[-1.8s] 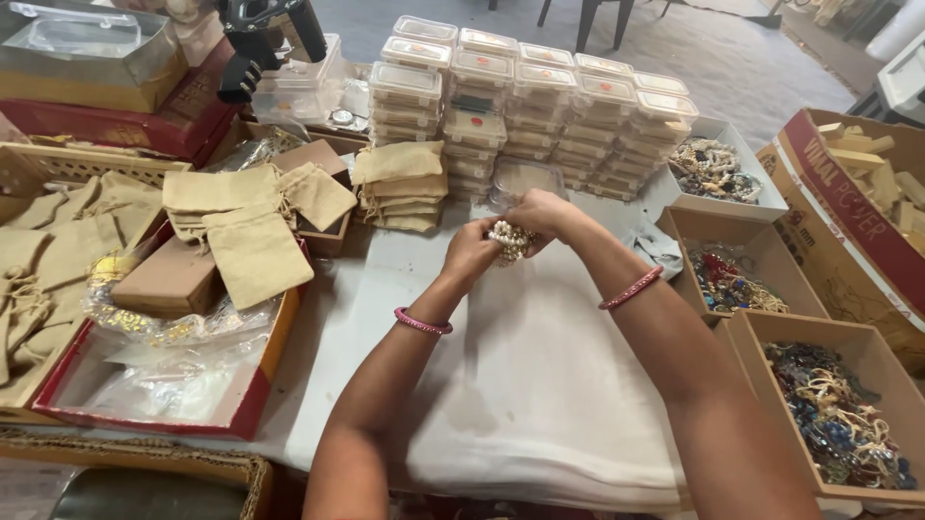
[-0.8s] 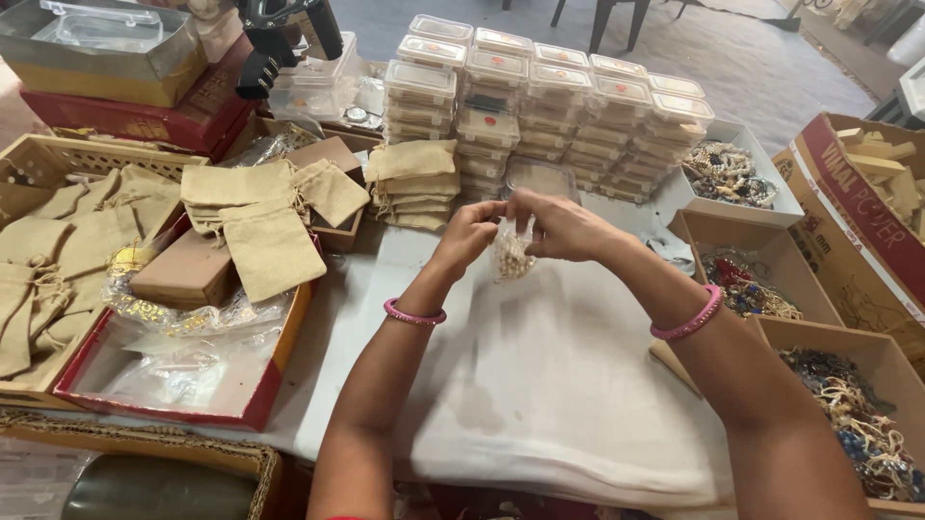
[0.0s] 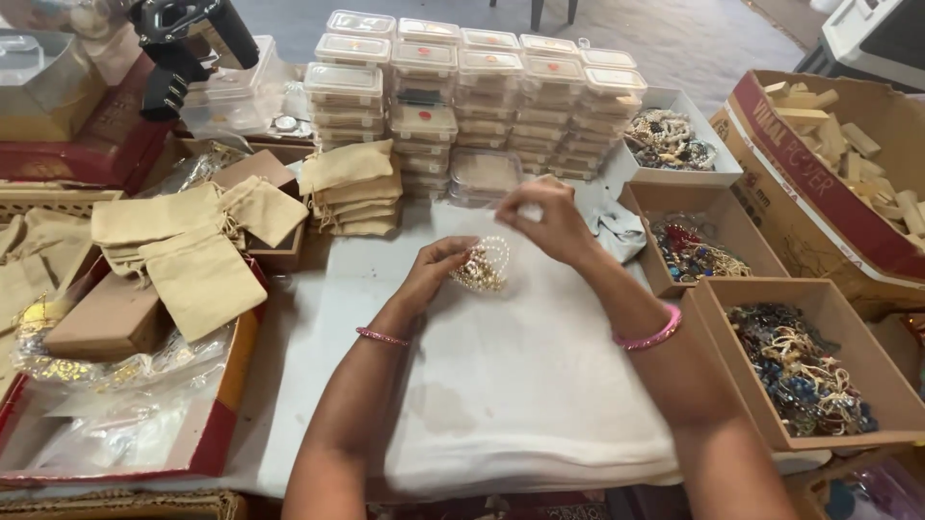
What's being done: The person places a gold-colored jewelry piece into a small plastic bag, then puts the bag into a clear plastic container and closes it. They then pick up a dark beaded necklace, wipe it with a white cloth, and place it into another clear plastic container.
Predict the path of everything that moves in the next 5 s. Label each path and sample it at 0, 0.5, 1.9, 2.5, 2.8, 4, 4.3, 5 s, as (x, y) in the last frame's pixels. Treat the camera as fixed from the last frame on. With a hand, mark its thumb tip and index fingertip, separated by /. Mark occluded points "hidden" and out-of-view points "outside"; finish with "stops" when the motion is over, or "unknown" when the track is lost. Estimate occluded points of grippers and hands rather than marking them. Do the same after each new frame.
pearl and gold jewelry piece: (483, 266) (477, 267) (487, 276) (469, 268) (463, 261) (452, 257) stops
small clear plastic bag: (484, 261) (476, 255) (486, 263) (469, 266) (463, 258) (449, 255) stops
left hand: (466, 254)/(477, 243) (456, 243)/(467, 238) (474, 257)/(476, 241) (451, 253)/(456, 250) (441, 250)/(451, 247) (229, 148)/(220, 149) (204, 147)/(194, 140) (223, 153)/(202, 143)
right hand: (499, 219)/(501, 207) (483, 243)/(478, 240) (502, 244)/(496, 238) (490, 267)/(487, 260) (472, 277)/(469, 249) (470, 268)/(468, 248) stops

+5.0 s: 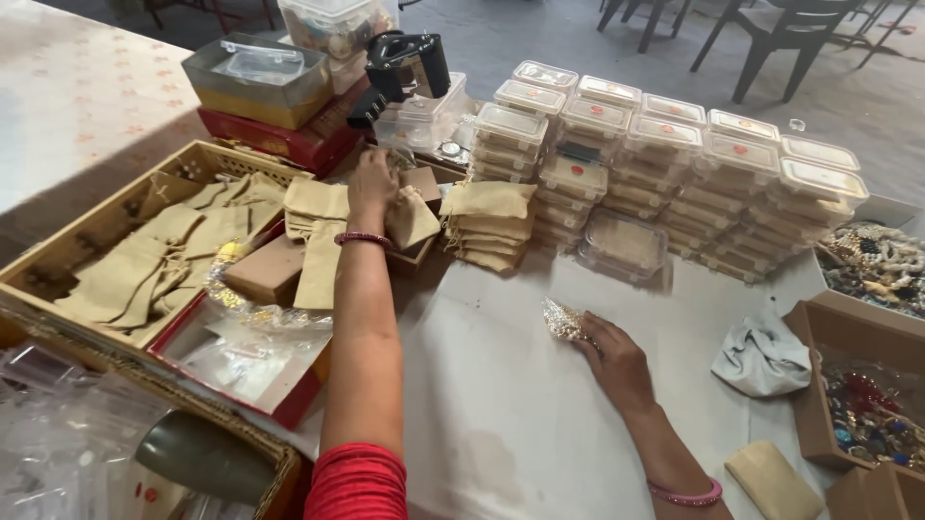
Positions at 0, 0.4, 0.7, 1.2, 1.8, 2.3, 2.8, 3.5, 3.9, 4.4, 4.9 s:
pearl and gold jewelry piece: (564, 324) (561, 326) (566, 322) (567, 329) (619, 306) (618, 302) (633, 293) (532, 342) (583, 306) (575, 346) (572, 337)
small clear plastic bag: (562, 321) (560, 323) (565, 319) (565, 326) (617, 302) (615, 297) (632, 290) (529, 341) (582, 304) (574, 344) (572, 337)
gold patterned organza pouch: hidden hidden hidden (413, 132) (550, 331) (551, 333) (573, 331) (585, 300) (577, 291) (570, 284) (570, 286)
left hand: (396, 168)/(385, 156) (414, 175)/(397, 159) (412, 160)/(396, 168) (441, 149)/(433, 145) (551, 300)/(555, 289) (545, 371)/(545, 324) (581, 369)/(578, 327) (554, 342)/(569, 307) (557, 340)/(562, 335) (557, 321)/(559, 308) (560, 340)/(572, 322)
right hand: (577, 342)/(583, 320) (577, 345)/(581, 324) (580, 343)/(586, 321) (578, 346)/(584, 325) (618, 318)/(633, 299) (619, 318)/(633, 297) (631, 314)/(650, 297) (551, 357)/(551, 345) (600, 329)/(611, 308) (597, 368)/(593, 347) (591, 362)/(591, 340)

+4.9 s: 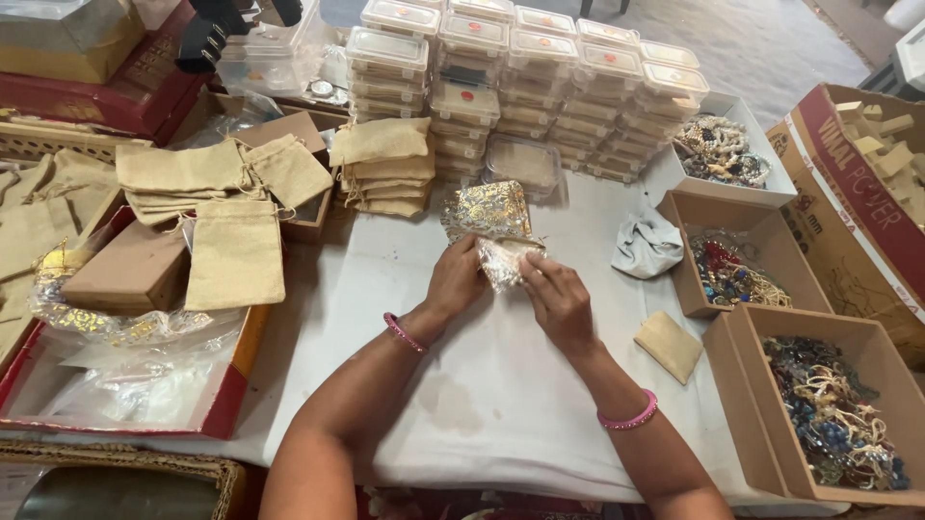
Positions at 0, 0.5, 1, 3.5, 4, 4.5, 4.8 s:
gold patterned organza pouch: (488, 215) (479, 221) (480, 223) (481, 215) (511, 220) (492, 227) (476, 220)
left hand: (489, 270)/(497, 250) (497, 282)/(504, 239) (497, 278)/(508, 241) (468, 248)/(460, 213) (485, 251)/(480, 241) unknown
right hand: (526, 284)/(524, 263) (531, 280)/(522, 259) (505, 293)/(503, 274) (472, 228)/(484, 227) (514, 265)/(525, 216) (493, 270)/(495, 259) (495, 265)/(498, 255)

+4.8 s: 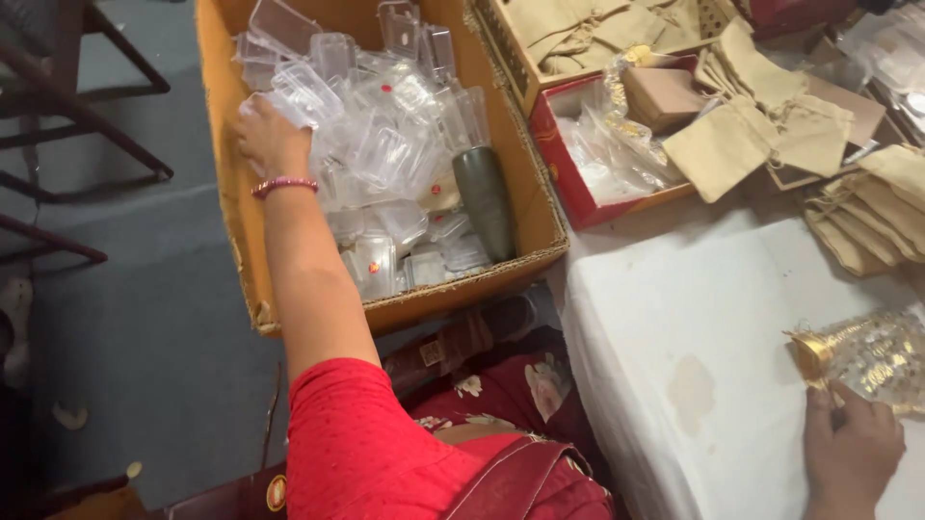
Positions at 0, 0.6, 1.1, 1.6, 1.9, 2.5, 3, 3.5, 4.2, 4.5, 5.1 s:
gold patterned organza pouch: (867, 358) (912, 414) outside (917, 409) outside outside outside outside (909, 473) outside (879, 456)
clear plastic container with lid: (293, 104) (760, 43) (867, 399) (854, 300) stops
left hand: (309, 126)/(252, 100) (673, 71)/(679, 13) (836, 366)/(853, 372) (747, 326)/(832, 321) (826, 427)/(879, 404) outside outside outside outside (911, 426)/outside (881, 411)/(873, 403)
right hand: (820, 401)/(834, 401) (832, 438)/(871, 413) (869, 453)/(876, 441) (878, 464)/(876, 444) (878, 462)/(900, 455) outside outside outside outside outside (893, 482)/(897, 476)

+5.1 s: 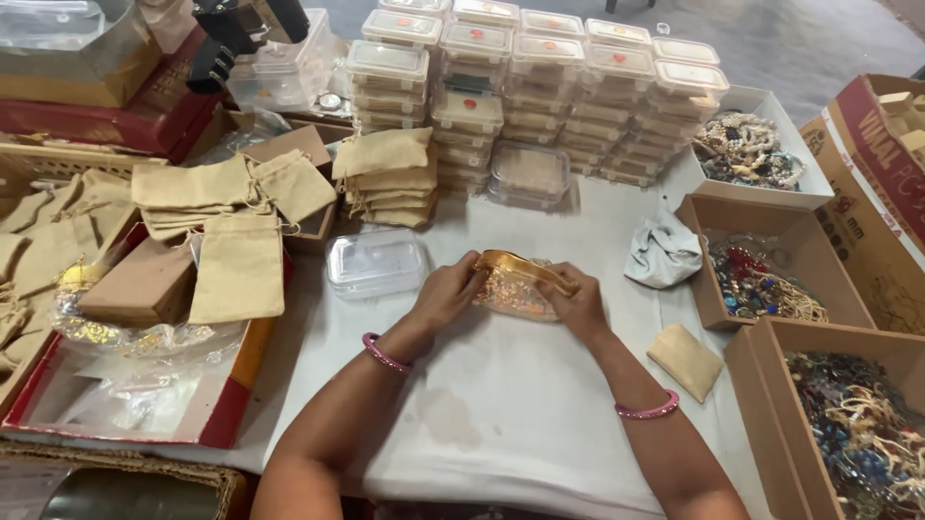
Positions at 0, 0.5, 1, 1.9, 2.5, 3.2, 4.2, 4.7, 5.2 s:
clear plastic container with lid: (376, 263) (376, 263) (376, 263) (376, 263) (376, 263) (376, 263) (376, 263) (376, 263) (396, 273)
left hand: (486, 271)/(481, 268) (472, 255)/(474, 252) (464, 252)/(468, 254) (472, 256)/(475, 252) (492, 271)/(498, 267) (491, 288)/(484, 275) (516, 300)/(515, 260) (508, 276)/(506, 272) (413, 308)/(409, 235)
right hand: (536, 286)/(535, 279) (557, 273)/(558, 269) (575, 262)/(571, 259) (559, 272)/(555, 261) (546, 285)/(537, 274) (518, 295)/(522, 282) (518, 303)/(521, 283) (518, 295)/(517, 283) (514, 301)/(504, 277)

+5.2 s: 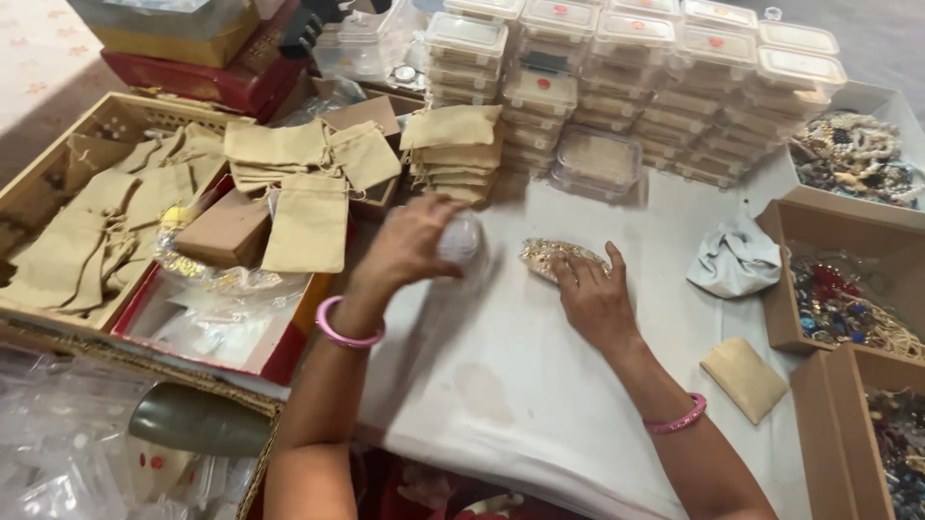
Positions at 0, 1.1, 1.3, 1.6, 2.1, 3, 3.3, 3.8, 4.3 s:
gold patterned organza pouch: (558, 260) (615, 247) (581, 261) (602, 231) (565, 250) (578, 274) stops
clear plastic container with lid: (451, 241) (543, 244) (538, 237) (551, 240) (581, 261) (583, 272) stops
left hand: (464, 278)/(468, 206) (524, 263)/(504, 198) (537, 260)/(510, 204) (538, 277)/(524, 218) (542, 307)/(551, 213) (562, 277)/(562, 249) (559, 263)/(563, 248) (561, 262)/(553, 256) (556, 262)/(557, 254)
right hand: (566, 285)/(559, 259) (640, 255)/(640, 236) (610, 265)/(602, 247) (628, 244)/(627, 224) (589, 261)/(588, 240) (595, 289)/(597, 260) (609, 272)/(609, 261) (605, 268)/(611, 266) (593, 277)/(599, 262)

